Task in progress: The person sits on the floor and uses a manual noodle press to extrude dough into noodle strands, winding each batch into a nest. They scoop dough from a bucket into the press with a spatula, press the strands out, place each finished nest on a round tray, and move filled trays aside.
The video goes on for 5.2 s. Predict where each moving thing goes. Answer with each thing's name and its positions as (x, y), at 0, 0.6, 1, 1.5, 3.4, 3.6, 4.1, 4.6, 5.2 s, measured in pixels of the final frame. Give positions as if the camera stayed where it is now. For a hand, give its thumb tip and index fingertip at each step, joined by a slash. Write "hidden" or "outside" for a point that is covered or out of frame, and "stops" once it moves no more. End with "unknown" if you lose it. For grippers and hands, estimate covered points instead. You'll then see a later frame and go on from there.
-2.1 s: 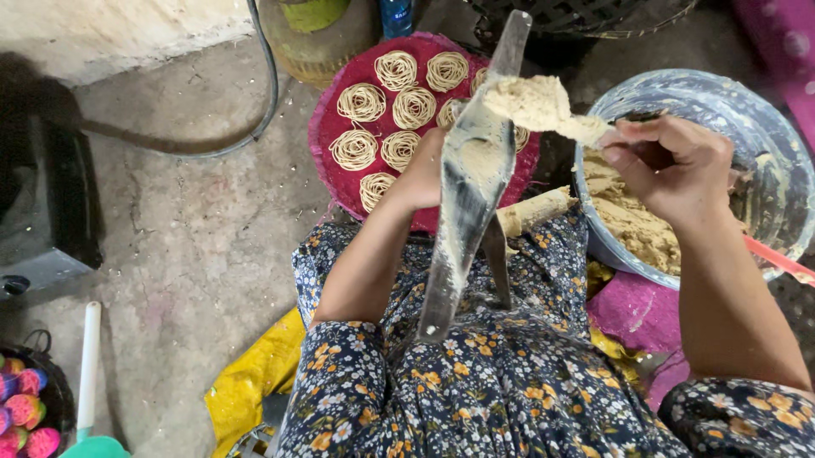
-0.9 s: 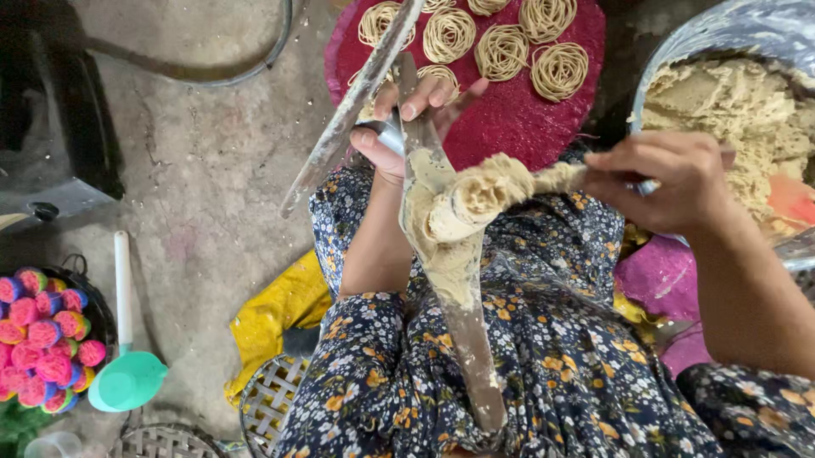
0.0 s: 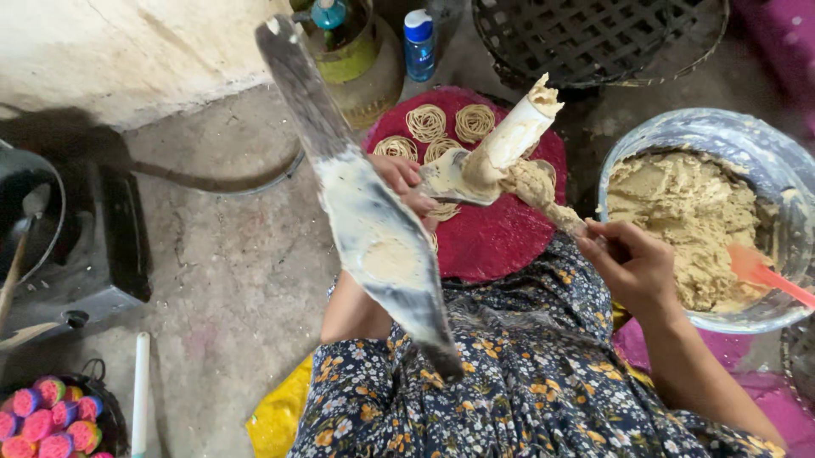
wooden noodle press half with metal barrel: (379, 242) (402, 222) (263, 200) (419, 227) (514, 209) (515, 226) (517, 231) (500, 237) (520, 250)
wooden noodle press half with plunger: (474, 172) (427, 130) (438, 178) (624, 204) (566, 182) (561, 199) (563, 212) (550, 226) (569, 238)
wooden dough spatula: (567, 221) (582, 188) (591, 301) stops
left hand: (445, 217)/(425, 209) (430, 183)/(408, 173) (338, 193)/(310, 161) (445, 252)/(445, 199) unknown
right hand: (583, 243)/(589, 230) (624, 228)/(626, 216) (723, 209)/(645, 196) (626, 224)/(562, 158) (622, 241)/(572, 226) (632, 261)/(591, 249) (637, 301)/(580, 255) (623, 313)/(575, 270) (632, 332)/(594, 274)

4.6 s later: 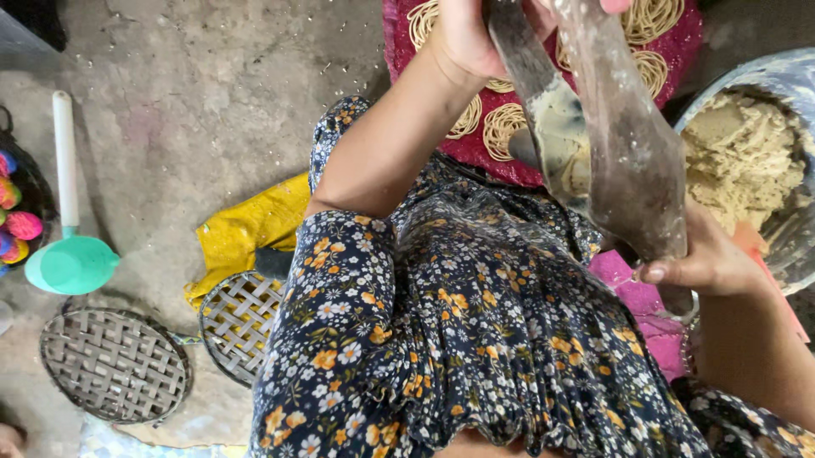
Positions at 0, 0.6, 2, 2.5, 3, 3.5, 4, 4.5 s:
wooden noodle press half with metal barrel: (560, 142) (557, 159) (583, 127) (580, 132) (536, 121) (547, 126) (642, 123) (659, 155)
wooden noodle press half with plunger: (633, 153) (621, 166) (641, 129) (634, 151) (592, 150) (592, 146) (685, 154) (699, 167)
left hand: outside (552, 140)/(569, 110) unknown
right hand: (647, 274)/(613, 206) (633, 286)/(623, 213) (659, 222)/(642, 193) (648, 256)/(649, 224) (614, 253)/(618, 210) (607, 250)/(619, 203) (657, 223)/(650, 210) (658, 215)/(633, 204)

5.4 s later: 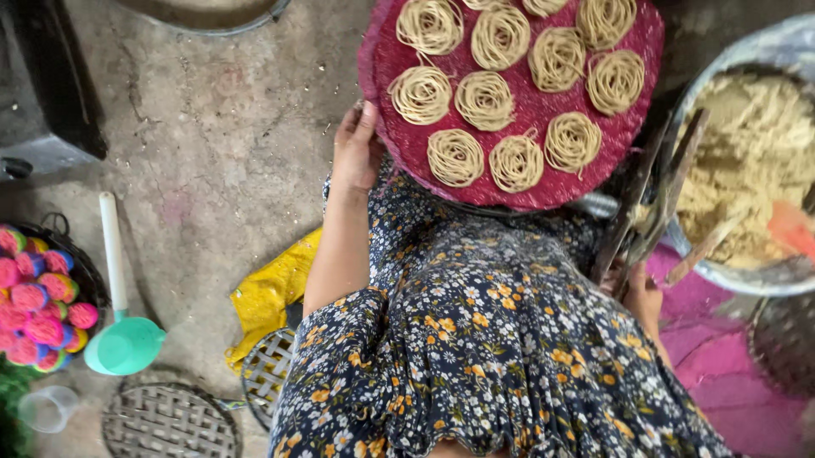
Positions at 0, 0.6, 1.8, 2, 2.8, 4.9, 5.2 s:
wooden noodle press half with metal barrel: (633, 204) (648, 188) (605, 191) (604, 195) (612, 202) stops
wooden noodle press half with plunger: (669, 197) (683, 186) (639, 193) (638, 197) (645, 206) stops
red-lined round tray of noodle nests: (512, 79) (507, 46) outside outside outside stops
dark woven bamboo tray: hidden hidden outside outside outside (438, 76) (456, 89)
round purple mesh liner: hidden hidden hidden hidden (683, 399) hidden (413, 65)
left hand: (370, 105)/(377, 94) (398, 90)/(398, 70) (147, 36)/(156, 24) (170, 52)/(196, 33) outside (361, 162)/(359, 150) (342, 166)/(332, 146)
right hand: (643, 250)/(613, 258) (650, 208)/(637, 221) (602, 230)/(600, 241) (601, 239)/(616, 237) (618, 326)/(623, 330) unknown

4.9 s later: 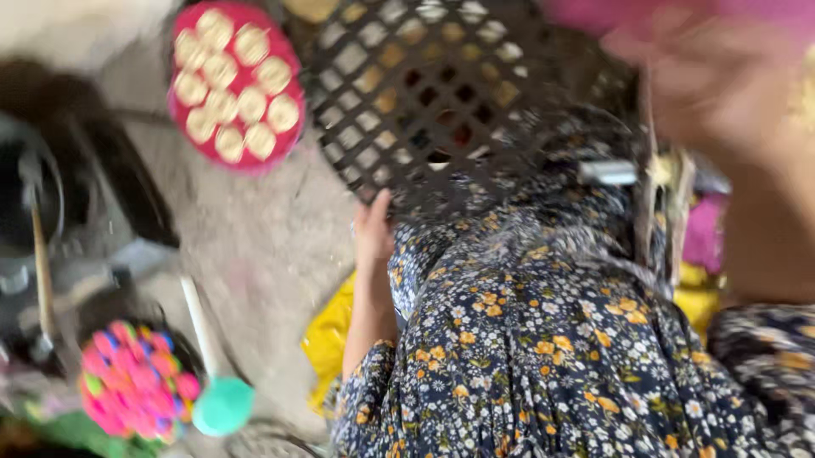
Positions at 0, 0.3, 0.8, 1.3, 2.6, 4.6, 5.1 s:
wooden noodle press half with metal barrel: (641, 178) (641, 178) (641, 178) (641, 178) (625, 126) (455, 165) (485, 161)
wooden noodle press half with plunger: (679, 191) (679, 191) (679, 191) (679, 191) (663, 90) (507, 161) (528, 147)
dark woven bamboo tray: (427, 102) (440, 109) (428, 114) (420, 123) stops
round purple mesh liner: hidden (385, 106) (424, 122) (418, 127) stops
left hand: (381, 197)/(377, 187) (363, 205)/(353, 190) (369, 200)/(343, 187) (368, 201)/(345, 190) (356, 153)/(340, 128) (361, 107)/(405, 116) (479, 153)/(491, 159)

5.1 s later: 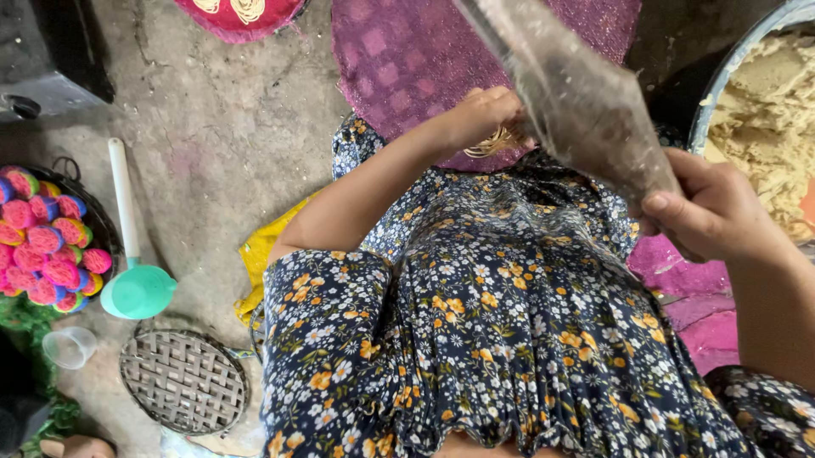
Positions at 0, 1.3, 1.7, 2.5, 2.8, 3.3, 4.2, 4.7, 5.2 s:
wooden noodle press half with metal barrel: (532, 108) (508, 55) outside (582, 77) (436, 2) (344, 36) (351, 54) (588, 40) (694, 69)
wooden noodle press half with plunger: (588, 108) (556, 29) outside outside (676, 80) (580, 56) (563, 76) (635, 124) (620, 138)
wooden dough spatula: (740, 222) (740, 222) (740, 222) (740, 222) (740, 222) (695, 232) (698, 225) outside outside
left hand: (528, 96)/(532, 109) outside outside (604, 120)/(653, 56) (493, 52)/(523, 2) (428, 53)/outside (443, 69)/(438, 7) (616, 91)/(636, 46) (703, 80)/(725, 22)
right hand: (650, 199)/(634, 174) (640, 93)/(594, 111) outside outside (740, 155)/(797, 134) (697, 233)/(695, 254) (690, 211)/(686, 216) outside outside

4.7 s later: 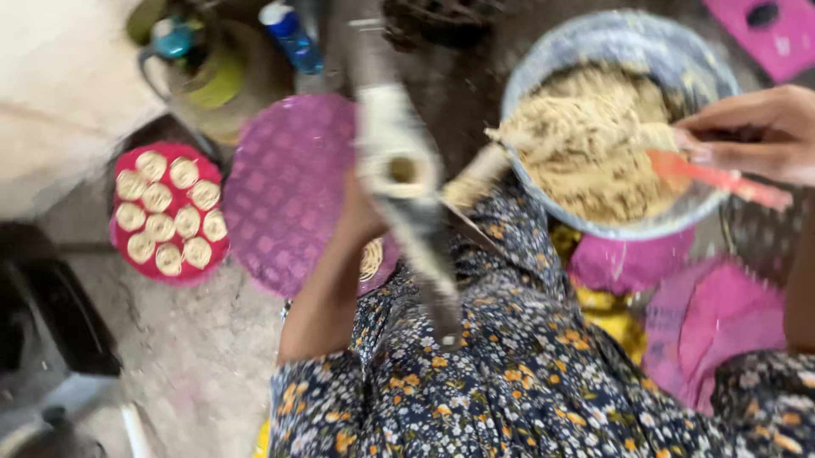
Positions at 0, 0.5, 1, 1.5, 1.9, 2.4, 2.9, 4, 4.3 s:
wooden noodle press half with metal barrel: (401, 176) (464, 161) (444, 142) (427, 149) (406, 139) (460, 153) (401, 133) (452, 139) (404, 118)
wooden noodle press half with plunger: (465, 204) (458, 219) (455, 204) (459, 174) (465, 192) (462, 222) (462, 169) (496, 159) (473, 162)
wooden dough spatula: (649, 136) (488, 118) (514, 99) (495, 126) (515, 112) (503, 128) (521, 46) (499, 93) (516, 184)
left hand: (432, 195)/(424, 167) (465, 167)/(454, 134) (435, 145)/(422, 122) (422, 149)/(411, 129) (415, 143)/(399, 114) (460, 159)/(441, 128) (410, 132)/(394, 109) (448, 141)/(427, 109) (413, 130)/(402, 118)
right hand: (691, 155)/(674, 137) (552, 118)/(550, 102) (575, 101)/(581, 76) (559, 115)/(565, 97) (572, 107)/(589, 78) (537, 127)/(574, 105) (578, 90)/(581, 76) (526, 122)/(538, 112) (553, 180)/(554, 164)

